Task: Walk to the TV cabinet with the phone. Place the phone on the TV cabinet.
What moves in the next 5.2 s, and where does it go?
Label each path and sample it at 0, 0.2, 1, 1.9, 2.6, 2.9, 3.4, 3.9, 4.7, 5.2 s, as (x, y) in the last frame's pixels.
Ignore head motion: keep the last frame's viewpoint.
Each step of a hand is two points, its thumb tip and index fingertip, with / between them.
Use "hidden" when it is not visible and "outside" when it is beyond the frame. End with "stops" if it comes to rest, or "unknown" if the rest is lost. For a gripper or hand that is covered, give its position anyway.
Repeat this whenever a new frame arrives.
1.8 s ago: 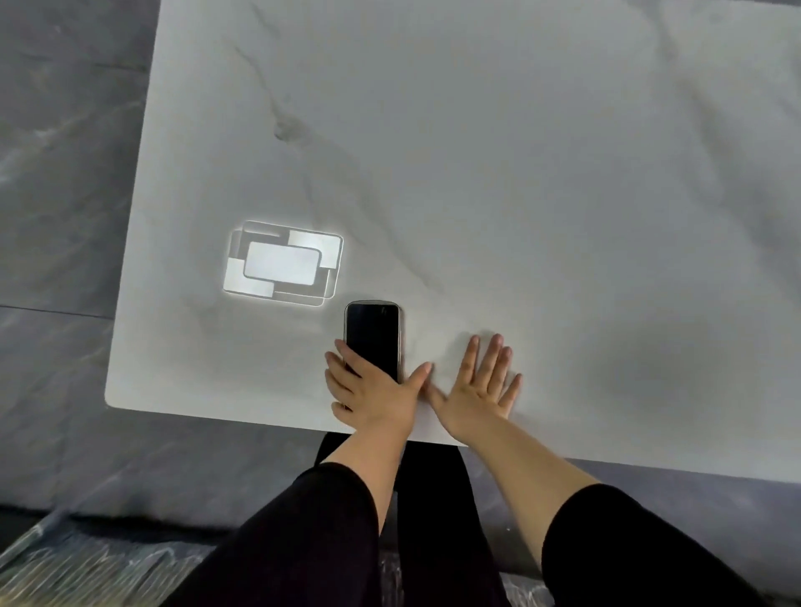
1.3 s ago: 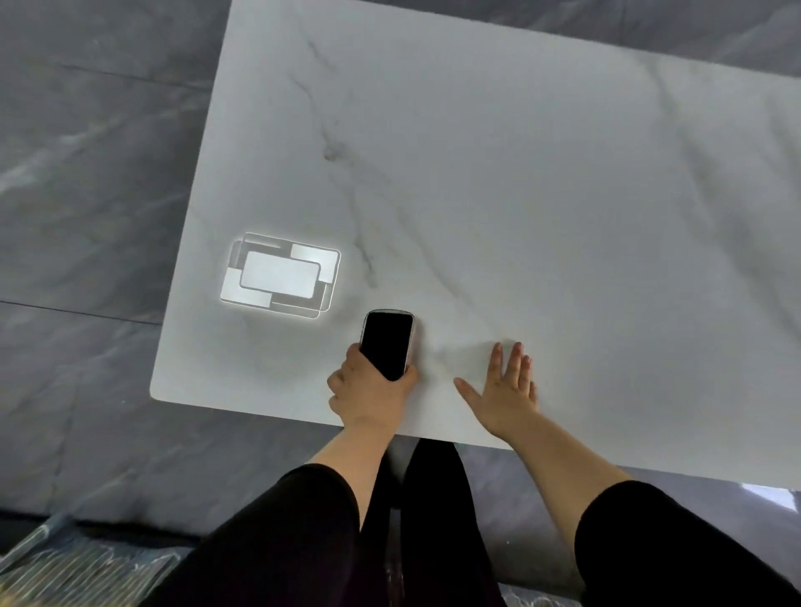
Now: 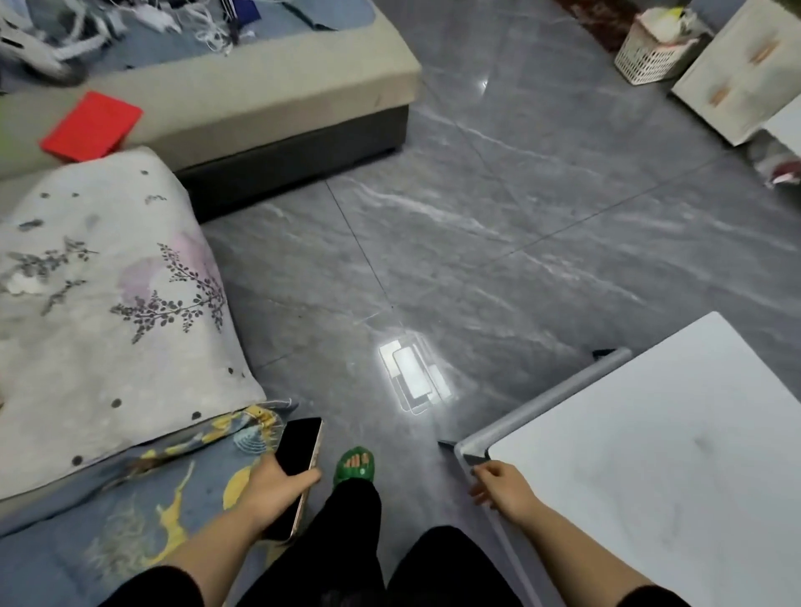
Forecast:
black smartphone: (293, 476) (317, 395) (519, 149) outside outside outside outside outside outside outside
left hand: (319, 474)/(300, 464) (342, 392)/(331, 393) (542, 149)/(524, 151) outside/(793, 152) outside outside outside outside outside outside
right hand: (478, 470)/(474, 486) (498, 447)/(492, 460) (633, 211)/(626, 208) outside outside outside outside outside outside outside

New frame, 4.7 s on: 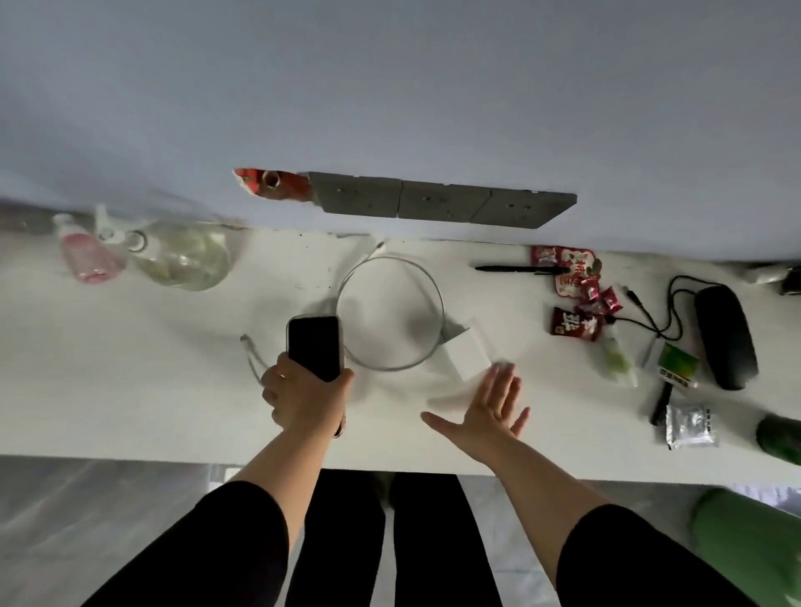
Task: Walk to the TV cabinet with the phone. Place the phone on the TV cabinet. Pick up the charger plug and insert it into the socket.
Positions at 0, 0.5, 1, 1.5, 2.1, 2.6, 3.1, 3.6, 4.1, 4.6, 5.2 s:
black smartphone: (315, 363) (310, 360) (317, 380) stops
white charger plug: (467, 354) (467, 354) (461, 351) (438, 350) (371, 289) (357, 236) (348, 236) (350, 232) (348, 229) (348, 221) (347, 221)
left hand: (346, 373)/(290, 365) (348, 357)/(273, 347) (473, 348)/(438, 365) (459, 355)/(435, 361) (368, 272)/(376, 279) (358, 234)/(368, 239) (349, 231)/(359, 242) (356, 225)/(365, 237) (355, 223)/(363, 230) (360, 210)/(367, 224) (351, 218)/(361, 229)
right hand: (420, 411)/(500, 365) (407, 420)/(495, 365) (437, 405)/(492, 366) (427, 416)/(499, 367) (399, 383)/(473, 330) stops

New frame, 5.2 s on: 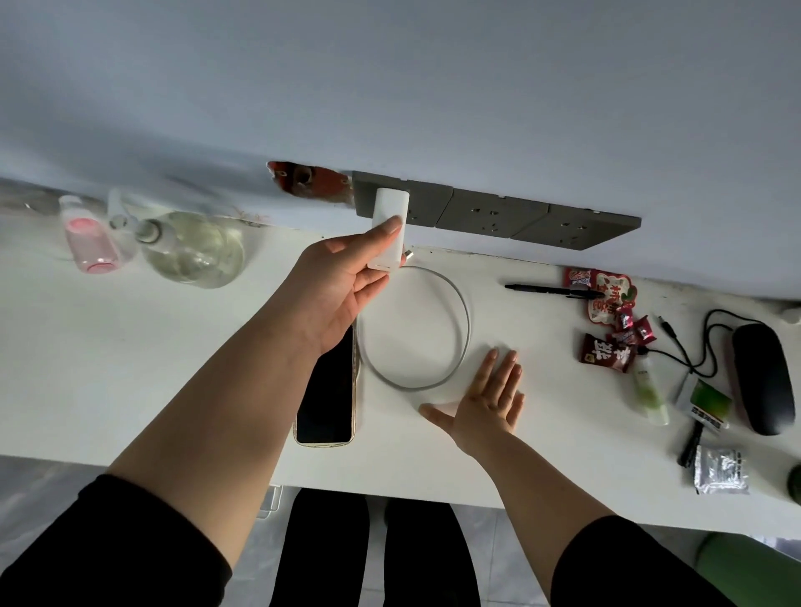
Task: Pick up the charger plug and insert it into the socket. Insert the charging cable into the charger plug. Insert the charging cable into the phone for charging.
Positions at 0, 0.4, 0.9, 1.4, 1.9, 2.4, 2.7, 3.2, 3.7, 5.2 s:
black smartphone: (329, 390) (329, 390) (329, 390) (329, 390) (329, 390) (329, 390) (329, 390) (329, 390) (329, 390) (211, 377)
white charging cable: (413, 329) (413, 329) (426, 330) (425, 332) (422, 343) (419, 345) (418, 346) (421, 345) (422, 343) (402, 335)
left hand: (394, 223)/(400, 236) (383, 296)/(377, 285) (381, 294)/(368, 266) (379, 314)/(344, 265) (385, 305)/(399, 312) (372, 291)/(395, 296) (376, 289)/(398, 297) (379, 286)/(399, 289) (381, 277)/(401, 281) (246, 386)/(172, 371)
right hand: (414, 403)/(499, 351) (415, 404)/(499, 353) (415, 404)/(499, 353) (413, 404)/(499, 352) (413, 406)/(498, 352) (410, 406)/(498, 352) (411, 407)/(498, 351) (411, 407)/(497, 352) (410, 408)/(497, 352) (341, 458)/(356, 401)

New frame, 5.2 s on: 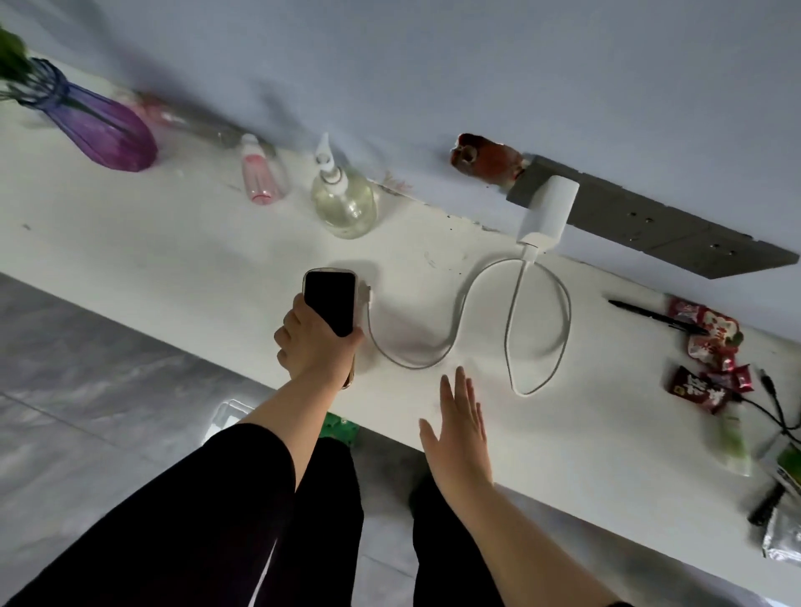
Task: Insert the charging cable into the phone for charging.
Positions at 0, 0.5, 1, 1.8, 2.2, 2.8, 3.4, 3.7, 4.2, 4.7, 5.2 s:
black smartphone: (330, 313) (306, 309) (304, 319) (292, 348) (291, 362) (307, 367) (326, 377) (329, 385) (348, 371) (337, 333) (339, 306)
white charging cable: (507, 319) (483, 312) (483, 315) (477, 297) (475, 309) (481, 307) (489, 312) (491, 317) (495, 314) (497, 312) (501, 312)
left hand: (358, 329)/(300, 299) (341, 323)/(284, 283) (300, 332)/(347, 349) (285, 389)/(315, 308) (289, 403)/(316, 319) (303, 407)/(329, 325) (324, 423)/(347, 335) (325, 428)/(349, 342) (340, 397)/(359, 326) (287, 351)/(307, 297) (298, 325)/(307, 272)
right hand: (426, 414)/(448, 368) (367, 334)/(374, 330) (373, 335)/(377, 352) (374, 345)/(372, 354) (369, 366)/(370, 374) (384, 366)/(383, 376) (404, 370)/(398, 382) (401, 384)/(395, 395) (363, 402)/(379, 328) (364, 371)/(385, 308) (366, 340)/(391, 282)

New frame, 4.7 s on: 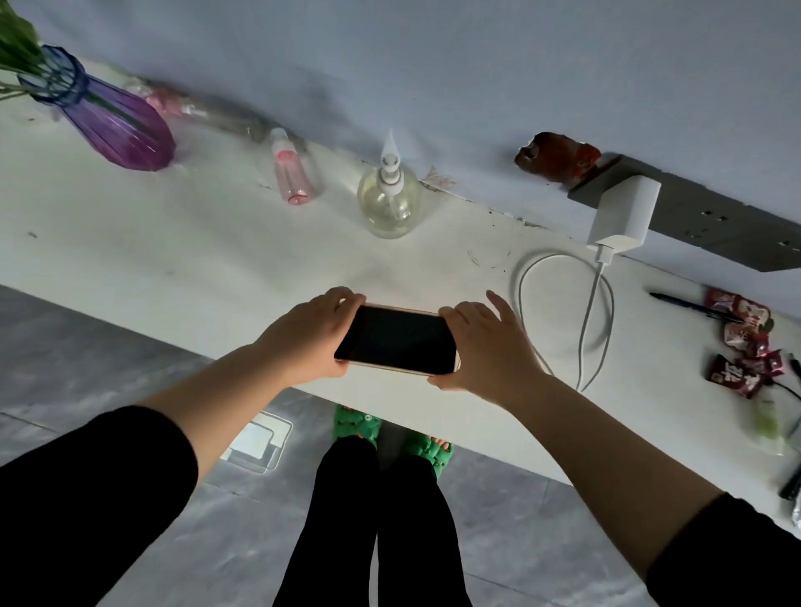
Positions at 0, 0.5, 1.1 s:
black smartphone: (394, 339) (386, 309) (386, 309)
left hand: (342, 359)/(357, 302) (345, 331)/(350, 274) (335, 328)/(333, 266)
right hand: (427, 377)/(440, 310) (416, 343)/(438, 282) (444, 336)/(459, 301)

